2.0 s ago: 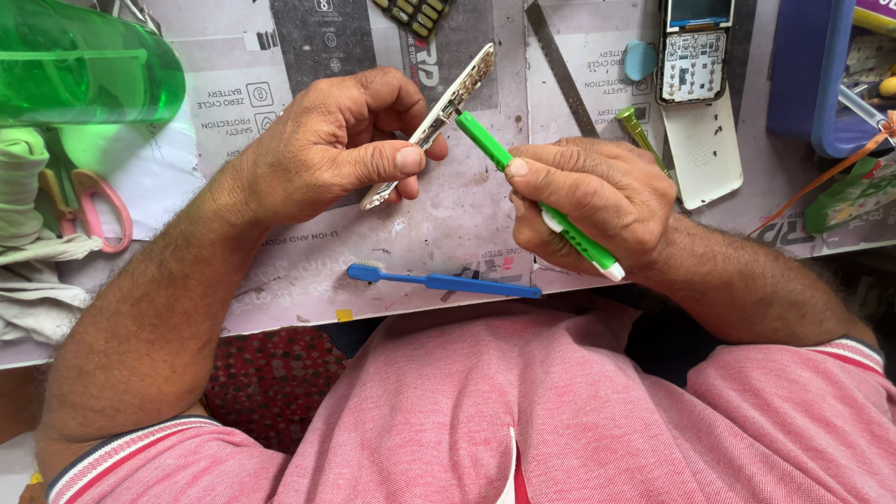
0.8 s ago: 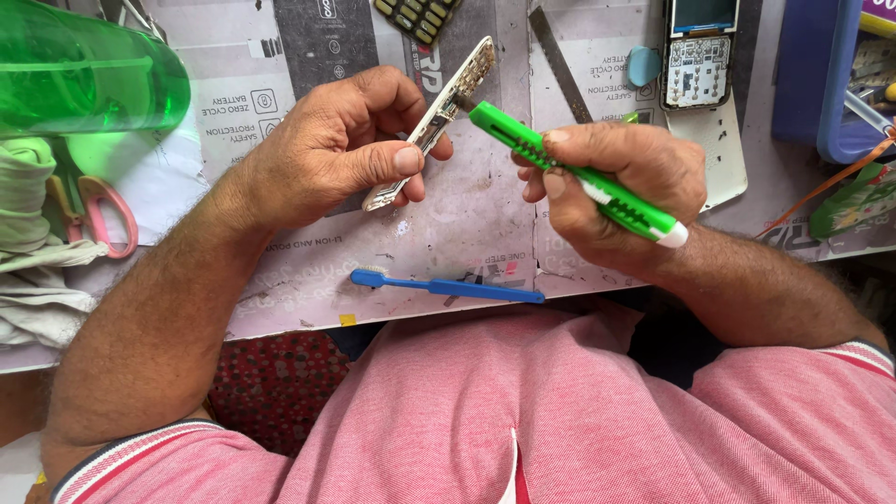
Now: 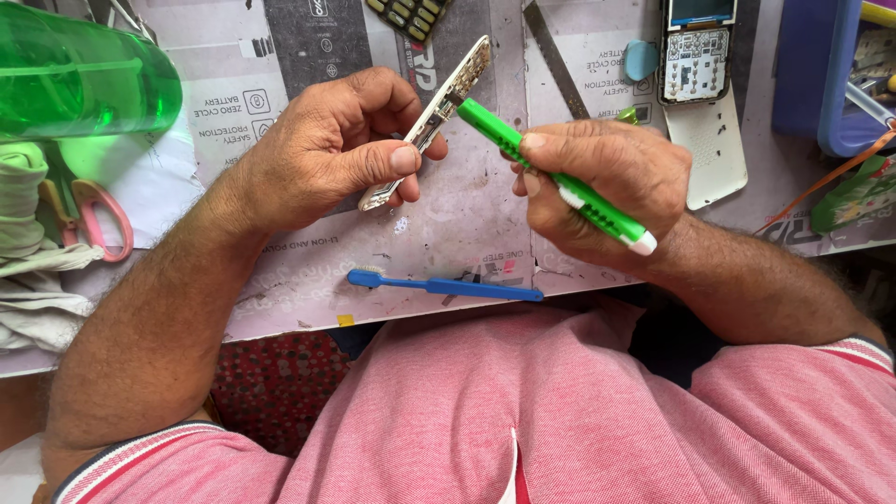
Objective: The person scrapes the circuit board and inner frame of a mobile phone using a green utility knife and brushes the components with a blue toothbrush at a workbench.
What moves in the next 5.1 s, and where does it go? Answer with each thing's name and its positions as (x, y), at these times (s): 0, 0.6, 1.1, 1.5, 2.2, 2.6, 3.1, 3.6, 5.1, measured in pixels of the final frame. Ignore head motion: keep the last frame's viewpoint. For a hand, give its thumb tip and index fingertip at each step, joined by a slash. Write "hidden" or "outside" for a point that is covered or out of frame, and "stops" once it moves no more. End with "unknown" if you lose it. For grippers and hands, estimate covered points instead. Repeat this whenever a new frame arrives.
white phone front frame: (427, 122) (427, 125) (427, 121) (427, 103) (384, 90) (378, 113) (396, 144) (398, 148) hidden
green utility knife: (553, 174) (541, 188) (565, 230) (643, 123) (530, 159) (539, 141) (589, 140) (575, 144) (525, 69)
blue toothbrush: (445, 286) (445, 286) (445, 286) (445, 286) (445, 286) (445, 286) (445, 286) (445, 286) (441, 237)
left hand: (415, 158)/(427, 135) (418, 161)/(430, 139) (413, 164)/(431, 132) (417, 158)/(400, 91) (362, 105)/(414, 67) (327, 100)/(420, 99) (338, 134)/(427, 141) (325, 128)/(442, 144) unknown
right hand: (531, 159)/(531, 143) (529, 175)/(526, 157) (558, 216)/(562, 203) (613, 156)/(665, 108) (522, 170)/(516, 162) (533, 158)/(519, 148) (548, 120)/(578, 122) (530, 133)/(557, 125) (476, 295)/(470, 231)

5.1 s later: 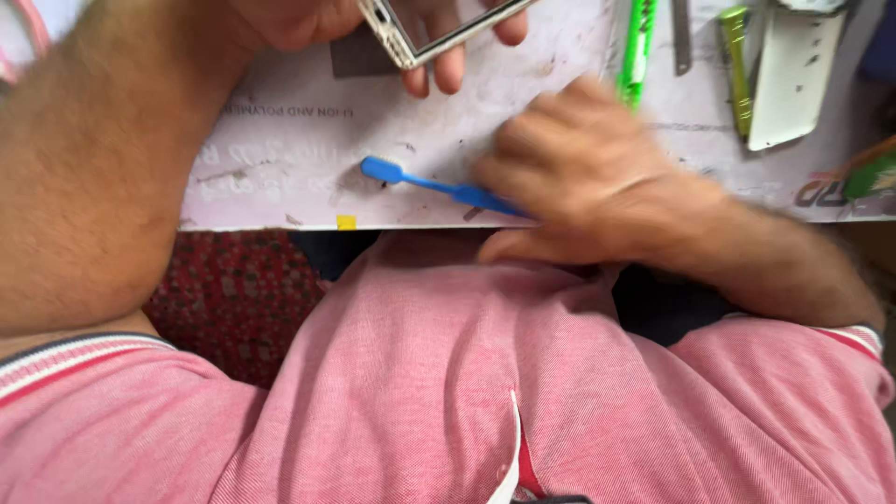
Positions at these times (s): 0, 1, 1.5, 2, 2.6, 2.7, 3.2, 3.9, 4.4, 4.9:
white phone front frame: hidden (430, 54) (436, 55) (435, 52) (435, 58) (435, 73) (428, 97) (422, 93) stops
blue toothbrush: (462, 192) (516, 44) (489, 67) (489, 55) (497, 67) (488, 83) (505, 88) (490, 99) (483, 105) (470, 101)
right hand: (496, 242)/(499, 172) (521, 91)/(502, 41) (511, 81)/(491, 25) (512, 100)/(492, 47) (521, 114)/(495, 65) (518, 115)/(489, 64) (519, 128)/(486, 72) (515, 137)/(478, 80) (510, 139)/(480, 91) (502, 137)/(470, 90)

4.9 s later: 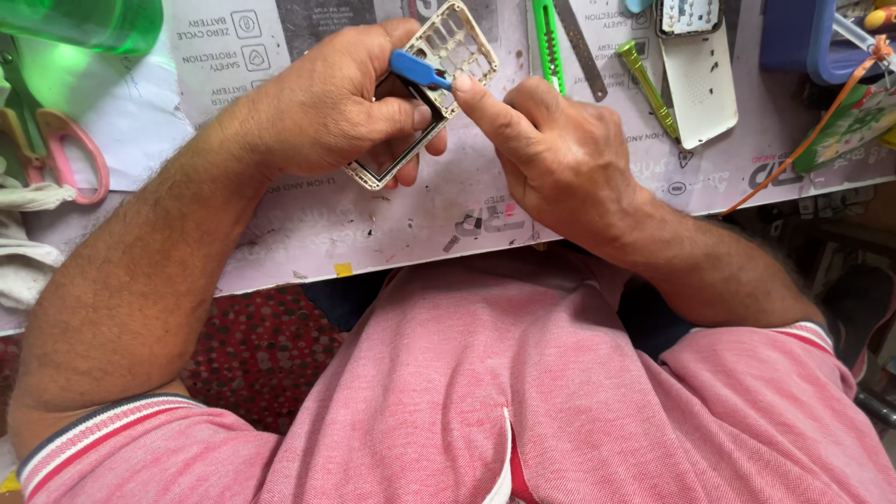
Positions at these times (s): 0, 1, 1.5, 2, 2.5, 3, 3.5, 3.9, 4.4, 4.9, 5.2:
blue toothbrush: (470, 94) (500, 59) (506, 62) (520, 74) (546, 87) (536, 102) (518, 95) (510, 131) (499, 139) (498, 99) (493, 82)
right hand: (506, 131)/(470, 87) (510, 106)/(495, 62) (512, 106)/(500, 59) (539, 113)/(521, 66) (545, 132)/(532, 90) (545, 138)/(524, 96) (523, 131)/(508, 90) (531, 166)/(505, 120) (516, 162)/(485, 117) (519, 130)/(495, 82) (503, 116)/(483, 69)

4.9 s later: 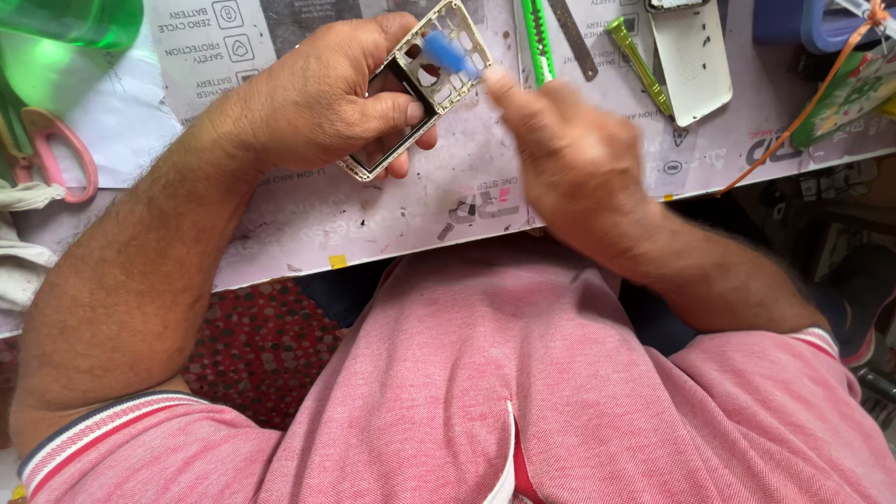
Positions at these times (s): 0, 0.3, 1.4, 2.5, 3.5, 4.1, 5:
blue toothbrush: (493, 85) (487, 68) (484, 87) (480, 49) (515, 95) (474, 115) (482, 123)
left hand: (415, 105)/(440, 78) (415, 105)/(441, 74) (414, 104)/(437, 76) (411, 102)/(439, 18) (404, 105)/(431, 9) (408, 104)/(440, 56) (405, 103)/(431, 73)
right hand: (514, 117)/(489, 68) (498, 104)/(476, 55) (509, 112)/(478, 70) (504, 96)/(484, 54) (514, 121)/(495, 74) (502, 128)/(481, 88) (492, 148)/(473, 102)

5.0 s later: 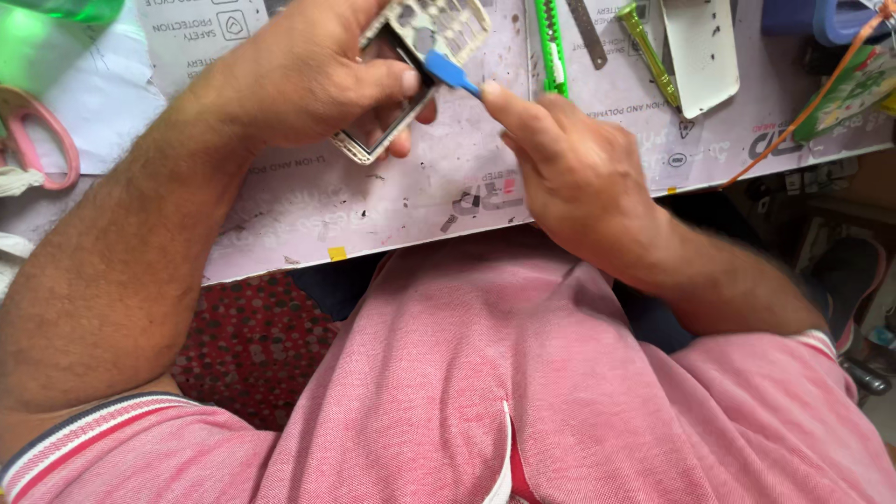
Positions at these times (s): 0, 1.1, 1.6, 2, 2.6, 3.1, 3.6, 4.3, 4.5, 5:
white phone front frame: (409, 67) (414, 61) (411, 67) (411, 72) (412, 69) (407, 68) (405, 73) (416, 81) (421, 79) (433, 19)
blue toothbrush: (494, 102) (531, 77) (498, 91) (503, 91) (504, 90) (491, 73) (499, 86) (518, 149) (493, 93) (512, 125)
left hand: (413, 79)/(441, 48) (416, 73)/(443, 41) (418, 78)/(457, 21) (419, 83)/(459, 10) (419, 84)/(459, 8) (409, 87)/(457, 11) (405, 91)/outside (411, 88)/(473, 20) (415, 87)/(468, 34) (415, 45)/outside
right hand: (503, 130)/(486, 79) (540, 113)/(519, 63) (530, 107)/(509, 59) (530, 104)/(513, 56) (527, 115)/(516, 68) (509, 106)/(486, 58) (525, 127)/(481, 80) (504, 130)/(476, 102) (531, 142)/(500, 93) (502, 107)/(466, 72)

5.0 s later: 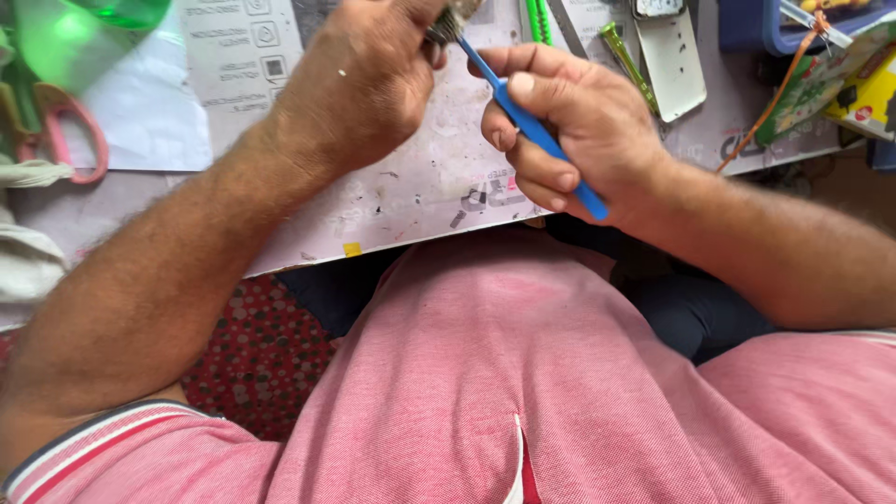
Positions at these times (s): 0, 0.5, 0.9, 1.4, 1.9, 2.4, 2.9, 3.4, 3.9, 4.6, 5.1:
white phone front frame: (448, 20) (449, 20) outside (480, 17) (412, 3) (418, 26) (421, 41) (413, 39) (413, 50) (414, 60) (408, 48)
blue toothbrush: (521, 115) (513, 115) (523, 106) (520, 54) (580, 97) (500, 55) (490, 42) (472, 39) (485, 25) (462, 89) (512, 60)
left hand: (431, 44)/outside (430, 37)/outside (443, 25)/outside (447, 47)/outside (420, 11)/outside (426, 31)/outside (419, 53)/outside (416, 51)/outside (422, 57)/outside (420, 66)/(454, 1) (414, 63)/(452, 6)
right hand: (512, 97)/(477, 70) (514, 79)/(480, 55) (534, 85)/(474, 60) (551, 99)/(513, 49) (600, 93)/(557, 72) (514, 97)/(502, 49) (503, 79)/(495, 23) (493, 88)/(481, 34) (486, 77)/(480, 17) (478, 90)/(470, 25) (513, 108)/(506, 58)

